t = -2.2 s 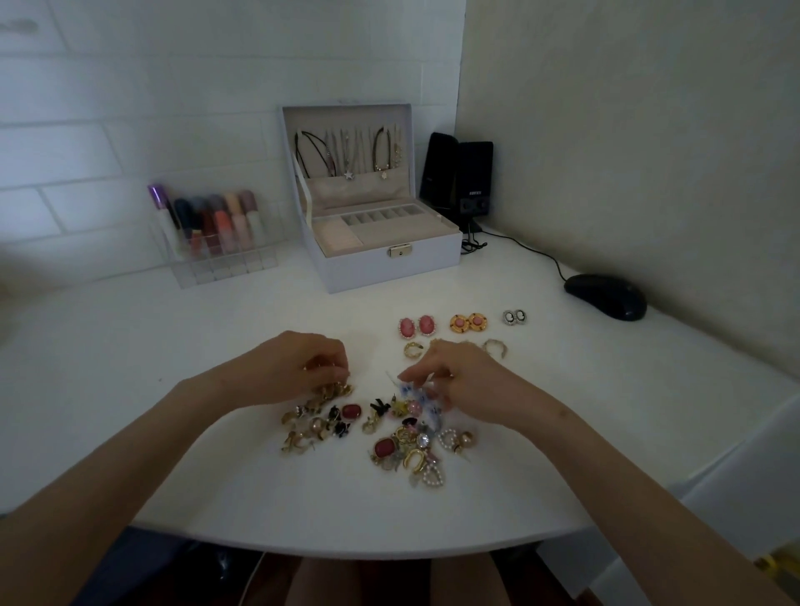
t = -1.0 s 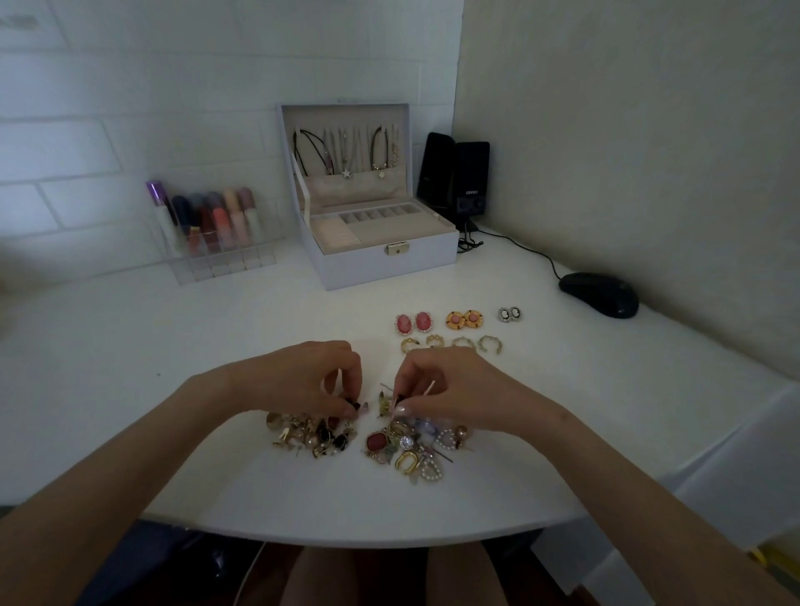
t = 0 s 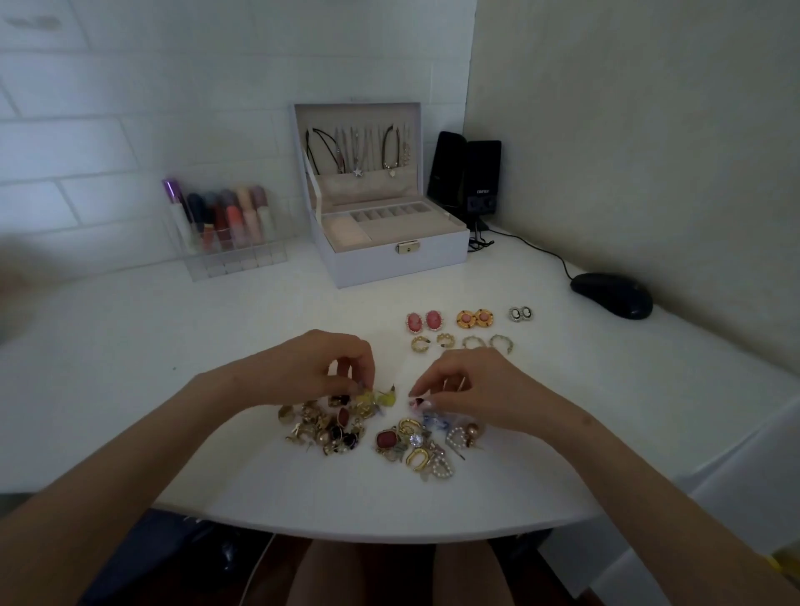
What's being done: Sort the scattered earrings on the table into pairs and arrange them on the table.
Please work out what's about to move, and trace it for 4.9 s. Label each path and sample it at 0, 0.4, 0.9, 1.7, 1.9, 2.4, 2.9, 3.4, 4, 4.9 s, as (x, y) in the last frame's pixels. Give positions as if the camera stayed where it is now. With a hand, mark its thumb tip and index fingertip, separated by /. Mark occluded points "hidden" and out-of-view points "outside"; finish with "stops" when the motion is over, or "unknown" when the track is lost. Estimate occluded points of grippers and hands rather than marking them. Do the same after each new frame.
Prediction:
blue flower dangle earring: (360, 386) (361, 369) (332, 380) (313, 380) stops
small gold and pearl earring: hidden hidden hidden hidden hidden hidden (296, 405) (296, 366) (296, 352) (453, 340)
left hand: (366, 386)/(373, 387) (354, 351)/(356, 349) (328, 368)/(331, 368) (291, 384)/(291, 379) (301, 392)/(298, 391) (317, 450)/(315, 409) (315, 426)/(307, 400) (307, 377)/(297, 373) (297, 361)/(296, 355) (533, 346)/(521, 340)
right hand: (421, 400)/(410, 392) (456, 448)/(439, 407) (398, 409)/(397, 393) (373, 381)/(368, 380) (381, 385)/(376, 384) (381, 396)/(375, 395) (308, 437)/(312, 414) (301, 411)/(301, 402) (288, 411)/(289, 403) (540, 345)/(547, 343)

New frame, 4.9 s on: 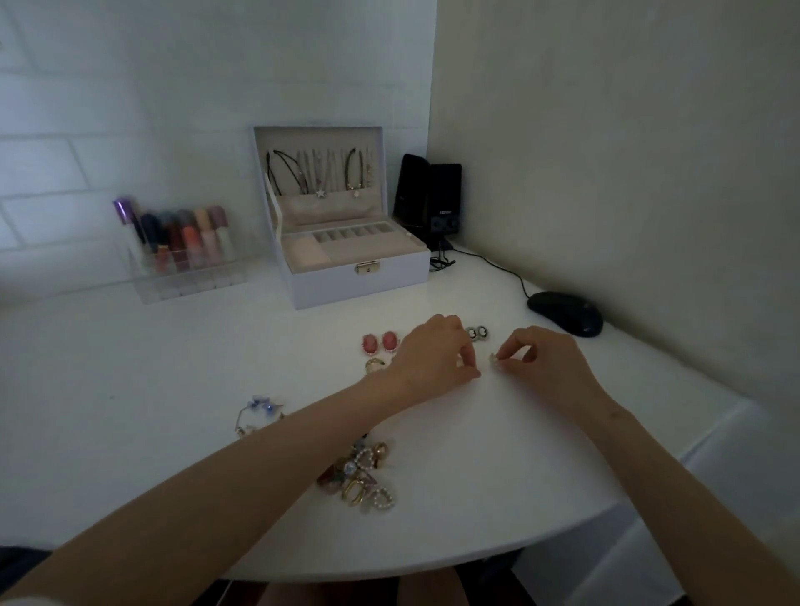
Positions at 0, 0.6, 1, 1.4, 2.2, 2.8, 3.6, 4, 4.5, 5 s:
black bow earring with pink stud: (287, 426) (287, 426) (287, 426) (287, 426) (287, 426) (290, 449) (289, 447) (289, 420) (307, 397) (315, 384)
black bow earring with pink stud: (358, 428) (358, 428) (358, 428) (358, 428) (358, 428) (358, 428) (358, 428) (355, 417) (363, 394) (371, 391)
small gold and pearl earring: (403, 362) (484, 353) (480, 353) stops
left hand: (485, 365)/(475, 360) (480, 354)/(472, 332) (394, 363)/(391, 356) (295, 389)/(299, 378) (276, 418)/(292, 421) (292, 439)/(311, 428) (293, 455)/(297, 439) (290, 428)/(285, 415) (311, 408)/(320, 394) (327, 384)/(329, 380)
right hand: (493, 364)/(499, 362) (508, 355)/(502, 345) (466, 369)/(461, 359) (386, 405)/(366, 399) (351, 408)/(323, 407) (351, 410)/(308, 398) (367, 429)/(347, 415) (360, 426)/(361, 419) (356, 400)/(351, 389) (362, 382)/(363, 375)

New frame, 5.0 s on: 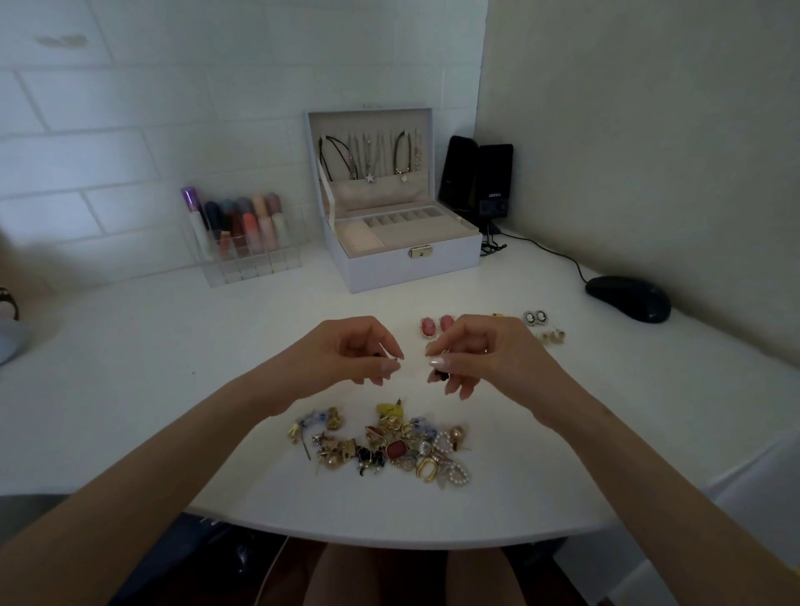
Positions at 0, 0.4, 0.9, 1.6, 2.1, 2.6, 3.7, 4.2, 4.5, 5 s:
black bow earring with pink stud: (385, 364) (384, 364) (396, 364) (386, 365) (383, 347) stops
black bow earring with pink stud: (440, 372) (448, 370) (440, 366) (432, 361) (401, 343) stops
left hand: (398, 364)/(399, 360) (398, 350)/(394, 350) (401, 349)/(398, 346) (391, 356)/(393, 351) (386, 337)/(388, 326) (385, 342)/(383, 333) (382, 337)/(382, 320) stops
right hand: (432, 362)/(431, 356) (434, 363)/(440, 358) (435, 359)/(437, 358) (426, 359)/(425, 349) (411, 341)/(398, 334) (397, 340)/(400, 335) (405, 334)/(390, 319) (404, 340)/(396, 338) (403, 335)/(393, 327) (402, 333)/(392, 319)

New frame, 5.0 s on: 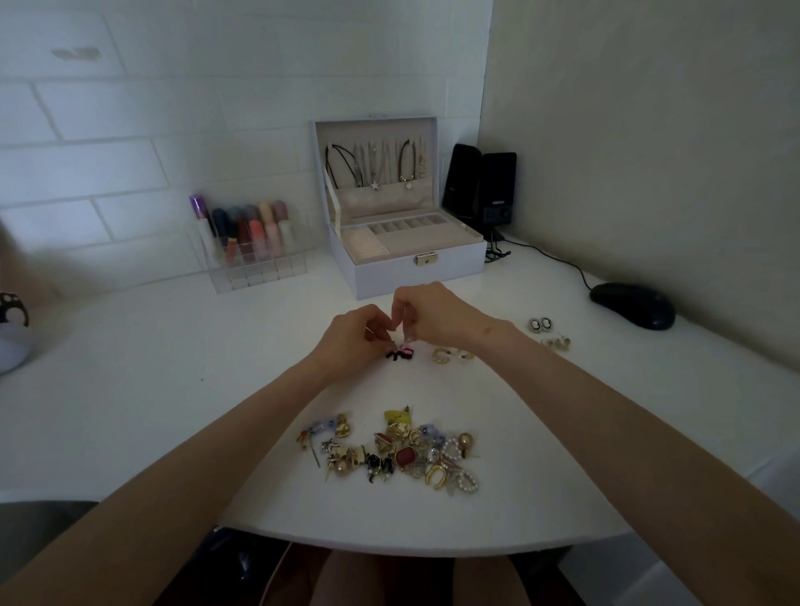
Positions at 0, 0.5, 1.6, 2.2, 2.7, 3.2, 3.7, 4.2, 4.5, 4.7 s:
blue flower dangle earring: (322, 426) (322, 426) (322, 426) (330, 424) (316, 411) (299, 413) (315, 391) (344, 371) (349, 363) (359, 367)
blue flower dangle earring: (431, 434) (431, 434) (431, 434) (431, 434) (431, 434) (431, 434) (406, 423) (407, 420) (408, 387) (398, 375)
pearl heart earring: (465, 481) (465, 481) (465, 481) (465, 481) (467, 490) (430, 458) stops
left hand: (392, 345)/(391, 329) (388, 347)/(384, 326) (352, 414)/(359, 397) (334, 438)/(342, 417) (322, 412)/(325, 397) (322, 400)/(322, 400) (331, 379)/(332, 373) (352, 371)/(349, 360) (354, 357)/(351, 350) (362, 346)/(360, 343)
right hand: (408, 339)/(398, 325) (413, 339)/(399, 332) (420, 430)/(421, 416) (441, 478)/(430, 465) (457, 512)/(439, 475) (436, 457)/(426, 441) (402, 408)/(398, 403) (401, 413)/(397, 405) (409, 365)/(392, 361) (403, 352)/(389, 355)

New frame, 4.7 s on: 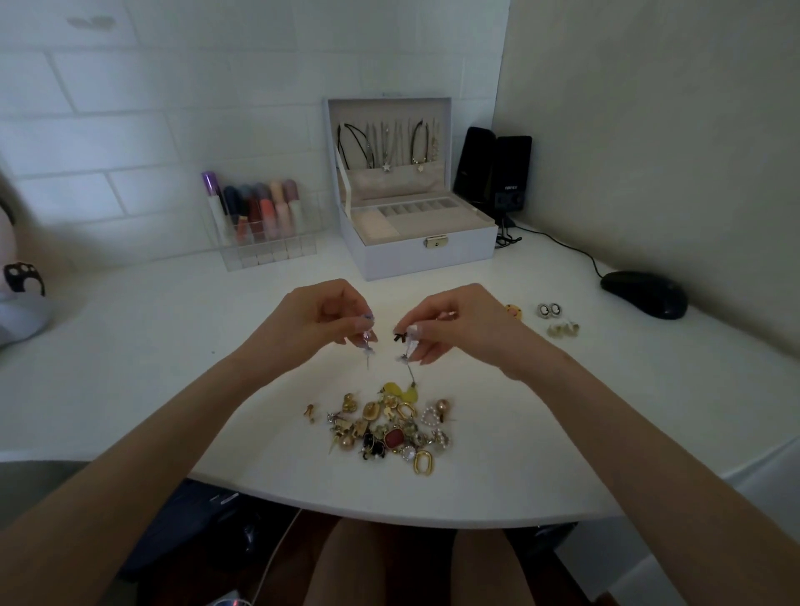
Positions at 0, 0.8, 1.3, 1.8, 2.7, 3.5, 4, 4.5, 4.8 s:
blue flower dangle earring: (408, 349) (380, 335) stops
black chain dangle earring: (368, 441) (368, 441) (368, 441) (375, 424) (390, 392) (390, 356) (397, 348) (423, 354) (439, 360)
black chain dangle earring: (379, 449) (379, 449) (379, 449) (380, 448) (403, 388) (433, 315) (436, 334) (448, 351) (458, 358)
left hand: (371, 323)/(370, 320) (371, 328)/(368, 326) (369, 326)/(361, 323) (371, 418)/(382, 404) (407, 411)/(382, 370) (392, 346)/(381, 326) (411, 343)/(406, 336) (430, 340)/(423, 333) (440, 351)/(436, 339)
right hand: (412, 330)/(398, 332) (386, 328)/(378, 315) (389, 330)/(379, 318) (380, 462)/(363, 445) (398, 374)/(405, 367) (432, 316)/(428, 299) (438, 340)/(426, 322) (438, 345)/(446, 337) (459, 355)/(456, 343)

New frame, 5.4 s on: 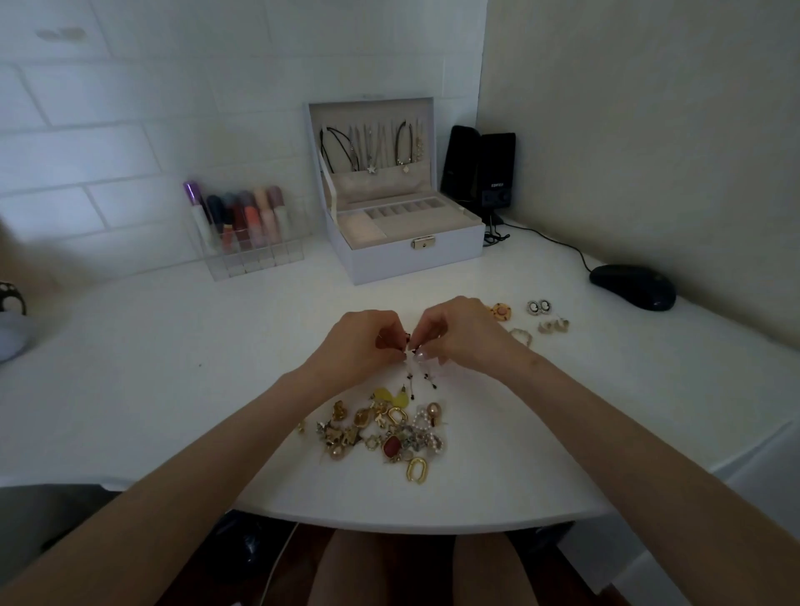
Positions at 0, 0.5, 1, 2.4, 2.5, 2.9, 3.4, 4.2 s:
yellow pear-shaped earring: (381, 395) (381, 395) hidden (366, 427) (365, 428) (365, 427) (366, 427) (457, 398)
yellow pear-shaped earring: (400, 400) (400, 400) (400, 400) (400, 400) (400, 400) (400, 400) (397, 400) (494, 391)
left hand: (403, 354)/(404, 347) (406, 346)/(401, 329) (394, 391)/(399, 381) (363, 424)/(364, 409) (363, 431)/(361, 415) (337, 394)/(353, 396) (372, 425)/(369, 414) (460, 388)/(461, 385)
right hand: (418, 359)/(410, 347) (416, 348)/(414, 334) (432, 406)/(422, 391) (409, 438)/(408, 425) (414, 437)/(415, 424) (390, 388)/(384, 379) (396, 388)/(397, 385) (484, 387)/(492, 381)

